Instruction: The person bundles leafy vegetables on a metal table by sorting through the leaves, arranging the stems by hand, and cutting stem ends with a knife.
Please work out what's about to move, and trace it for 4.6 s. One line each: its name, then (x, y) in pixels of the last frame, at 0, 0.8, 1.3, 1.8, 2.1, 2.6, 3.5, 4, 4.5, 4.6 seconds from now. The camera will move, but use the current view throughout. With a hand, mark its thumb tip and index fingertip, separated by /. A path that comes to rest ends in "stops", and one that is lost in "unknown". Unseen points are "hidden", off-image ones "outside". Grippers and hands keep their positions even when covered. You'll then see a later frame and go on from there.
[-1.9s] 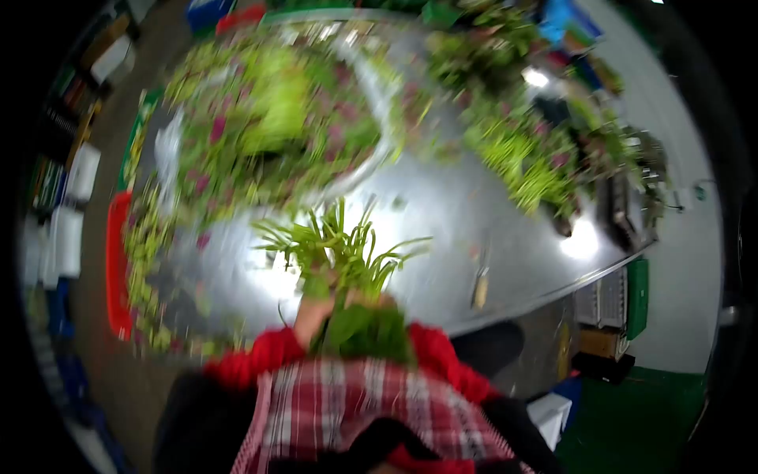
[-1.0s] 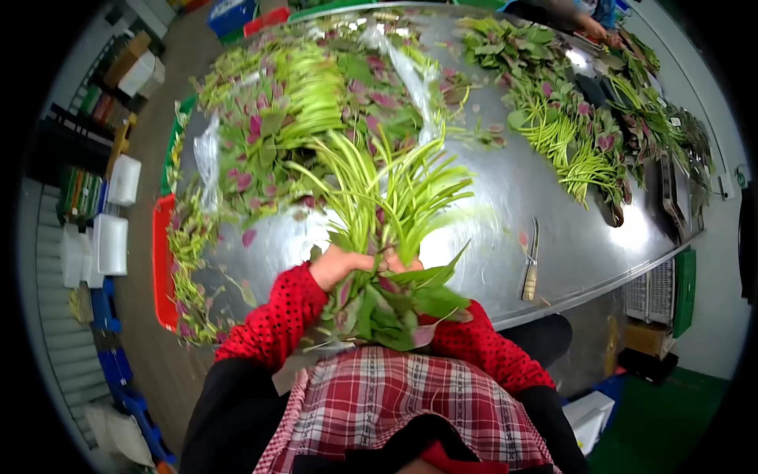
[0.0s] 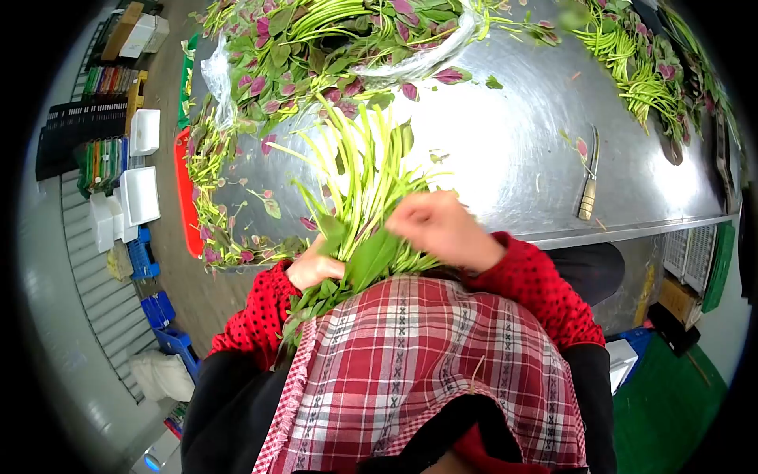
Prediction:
bunch of amaranth greens: (353, 225) (365, 233) (362, 234) (359, 232) (361, 229) (374, 242) (385, 258) (381, 259) (380, 257) (387, 256)
left hand: (352, 278)/(367, 240) (355, 279)/(363, 239) (347, 292)/(361, 258) (351, 287)/(362, 243) (354, 284)/(365, 239) (364, 286)/(390, 252) (374, 287)/(394, 273) (374, 291)/(391, 276) (369, 289)/(397, 266) (372, 288)/(404, 265)
right hand: (402, 215)/(408, 210) (441, 172)/(439, 181) (464, 190)/(465, 193) (426, 217)/(430, 215) (499, 145)/(509, 132) (500, 160)/(505, 130) (456, 157)/(470, 137) (417, 171)/(418, 151) (537, 157)/(548, 153) (514, 146)/(520, 114)

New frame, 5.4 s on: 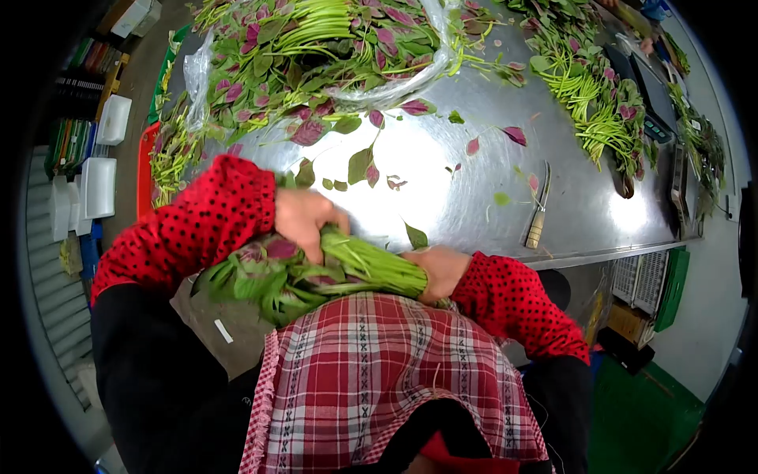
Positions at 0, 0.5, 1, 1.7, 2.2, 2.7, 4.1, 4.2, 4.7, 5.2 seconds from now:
bunch of amaranth greens: (320, 267) (343, 209) (365, 169) (374, 175) (382, 138) (386, 145) (390, 145) (388, 147) (374, 174) (344, 171)
left hand: (312, 251)/(338, 226) (357, 269)/(347, 253) (359, 232)/(373, 229) (375, 239)/(380, 215) (404, 238)/(406, 185) (351, 289)/(354, 286) (306, 156)/(292, 138) (332, 206)/(323, 191) (382, 239)/(388, 225) (385, 238)/(390, 224)
right hand: (419, 300)/(402, 269) (411, 283)/(386, 263) (362, 262)/(358, 235) (379, 231)/(371, 220) (392, 188)/(388, 171) (401, 199)/(391, 178) (398, 216)/(388, 191) (393, 220)/(385, 195) (385, 260)/(382, 239) (406, 252)/(397, 229)

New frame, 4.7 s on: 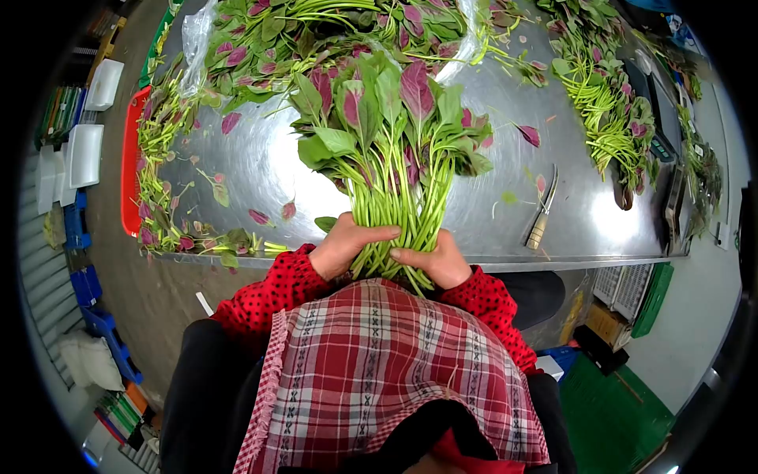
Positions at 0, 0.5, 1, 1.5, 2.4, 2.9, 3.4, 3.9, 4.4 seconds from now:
bunch of amaranth greens: (391, 160) (361, 155) (362, 150) (194, 93) (228, 91) (268, 147) (279, 154) (248, 147) (275, 165)
bunch of amaranth greens: hidden (448, 162) (441, 160) (507, 89) (491, 62) (393, 136) (400, 128) (392, 136) (464, 75)
left hand: (394, 230)/(400, 215) (400, 231)/(405, 215) (393, 238)/(402, 215) (224, 156)/(223, 138) (277, 149)/(276, 139) (314, 209)/(313, 193) (312, 220)/(309, 202) (290, 215)/(291, 198) (309, 231)/(312, 217)
right hand: (396, 253)/(392, 229) (419, 247)/(411, 221) (412, 228)/(404, 215) (515, 202)/(510, 183) (496, 134)/(484, 154) (345, 179)/(342, 185) (352, 197)/(351, 192) (357, 196)/(358, 204) (436, 160)/(426, 169)

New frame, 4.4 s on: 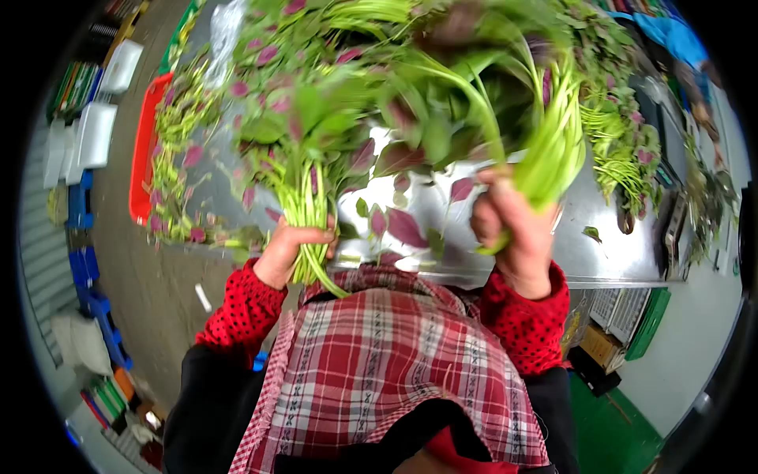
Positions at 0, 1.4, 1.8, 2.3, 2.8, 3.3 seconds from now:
bunch of amaranth greens: (302, 166) (326, 124) (344, 124) (300, 140) (329, 169) (314, 166)
bunch of amaranth greens: (503, 107) (636, 134) (624, 140) stops
small bunch of amaranth greens: hidden hidden hidden (453, 125) (431, 183) (397, 182)
left hand: (330, 233)/(333, 220) (350, 186)/(354, 187) (368, 196)/(372, 183) (354, 207)/(354, 195) (356, 220)/(367, 216) (346, 232)/(355, 223)
right hand: (462, 177)/(450, 184) (610, 142)/(618, 155) (417, 168)/(400, 199) (416, 161)/(411, 166) (361, 238)/(356, 218) (371, 235)/(357, 225)

